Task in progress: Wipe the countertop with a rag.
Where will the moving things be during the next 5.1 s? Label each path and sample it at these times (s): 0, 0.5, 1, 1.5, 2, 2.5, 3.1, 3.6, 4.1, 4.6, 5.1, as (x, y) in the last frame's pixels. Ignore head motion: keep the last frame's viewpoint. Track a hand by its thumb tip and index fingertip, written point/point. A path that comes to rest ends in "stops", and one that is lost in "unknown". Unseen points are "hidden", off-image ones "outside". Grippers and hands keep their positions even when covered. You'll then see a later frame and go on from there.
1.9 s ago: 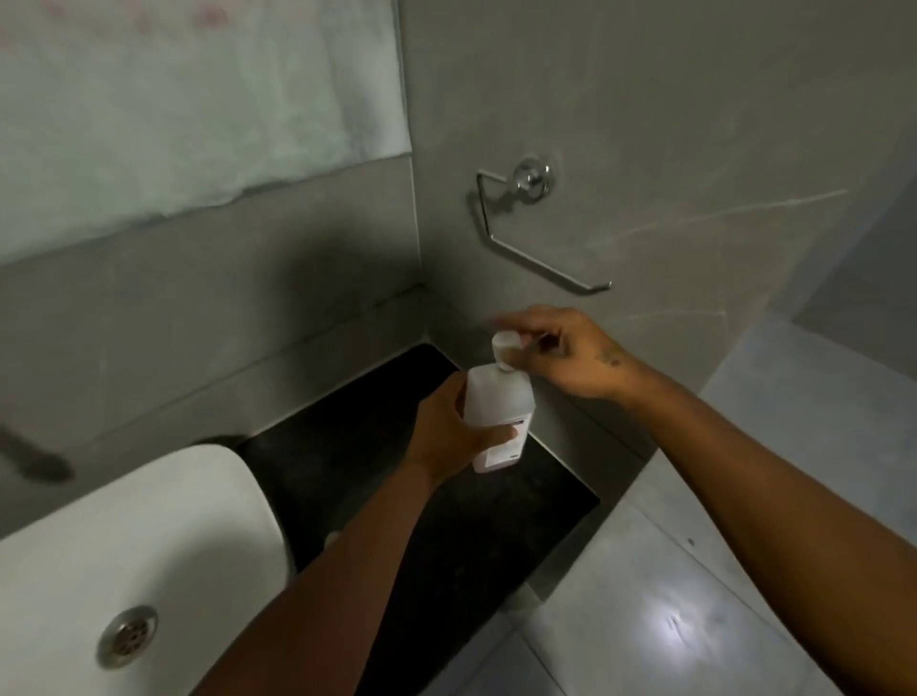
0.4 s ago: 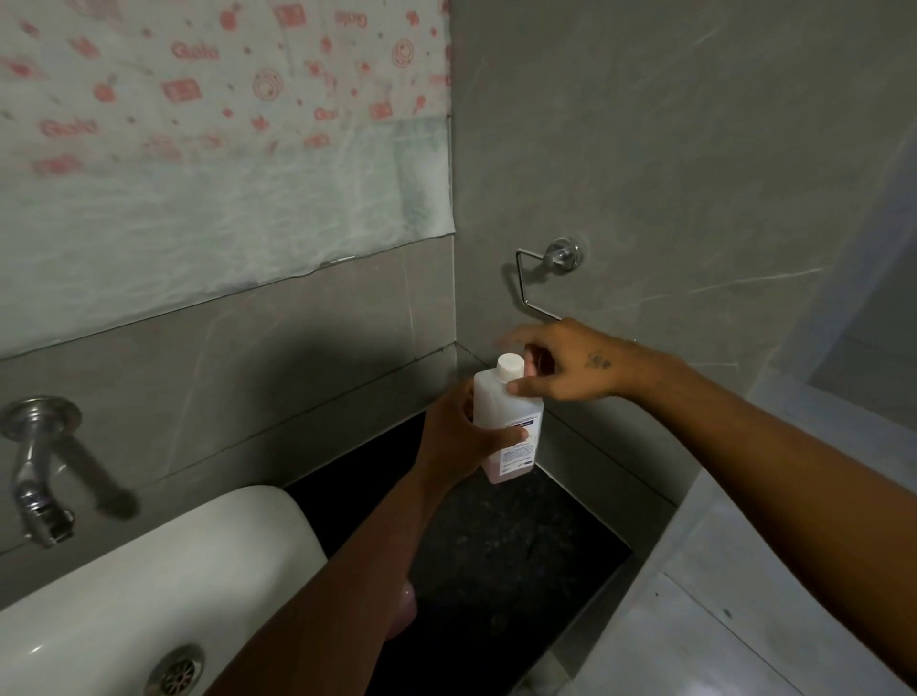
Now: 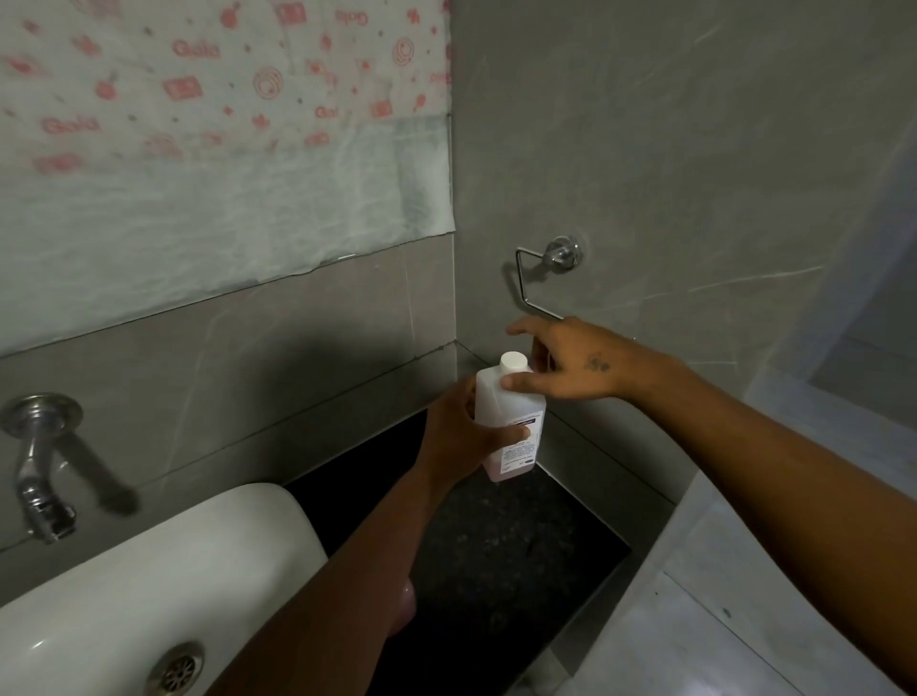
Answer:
white plastic bottle: (510, 419) (515, 421) (514, 422) (494, 432) (136, 555) outside outside outside stops
white bottle cap: (513, 363) (520, 366) (518, 364) (495, 384) (102, 517) outside outside outside stops
left hand: (524, 428)/(503, 383) (531, 431)/(507, 386) (530, 427)/(504, 382) (507, 443)/(482, 397) (64, 542)/(109, 504) outside outside outside outside outside outside
right hand: (502, 377)/(511, 349) (507, 387)/(510, 362) (499, 374)/(514, 371) (517, 381)/(500, 408) (163, 499)/(168, 526) outside outside outside outside outside outside

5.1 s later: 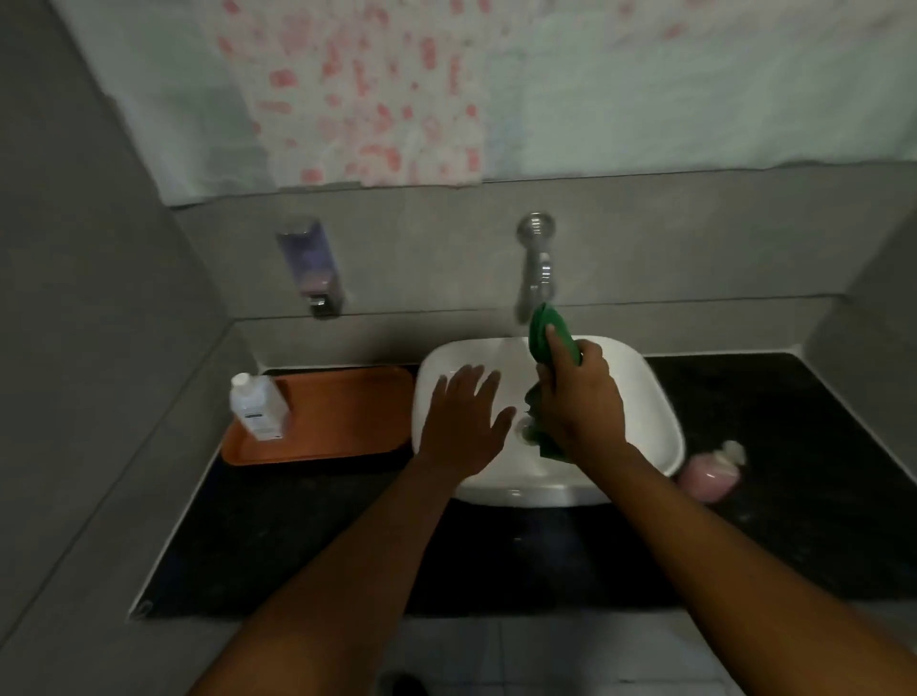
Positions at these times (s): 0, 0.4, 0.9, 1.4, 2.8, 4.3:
green rag: (549, 366) (831, 489) (769, 534) (819, 479) (796, 532) outside
left hand: (511, 406)/(494, 371) (742, 533)/(738, 488) (712, 584)/(709, 548) stops
right hand: (537, 371)/(555, 328) (826, 486)/(855, 454) (761, 522)/(778, 511) (794, 473)/(806, 457) (782, 549)/(778, 518) outside

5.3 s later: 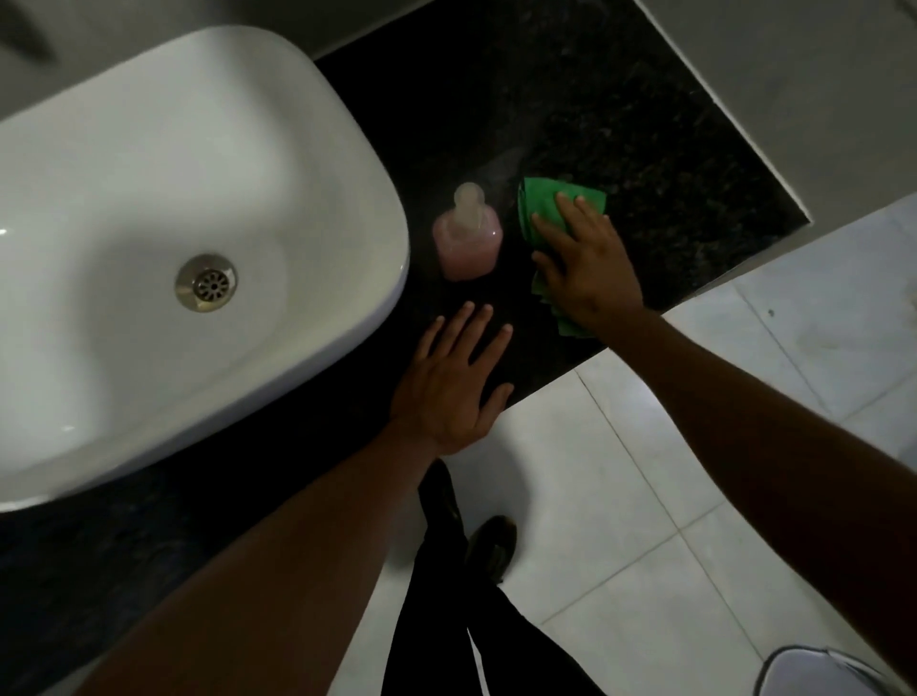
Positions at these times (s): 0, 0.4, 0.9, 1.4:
green rag: (560, 232) (564, 270) (415, 400) outside
left hand: (503, 382)/(497, 324) (506, 385)/(498, 326) (336, 522)/(282, 417) outside
right hand: (538, 255)/(540, 221) (562, 274)/(557, 249) (407, 402)/(384, 340) outside

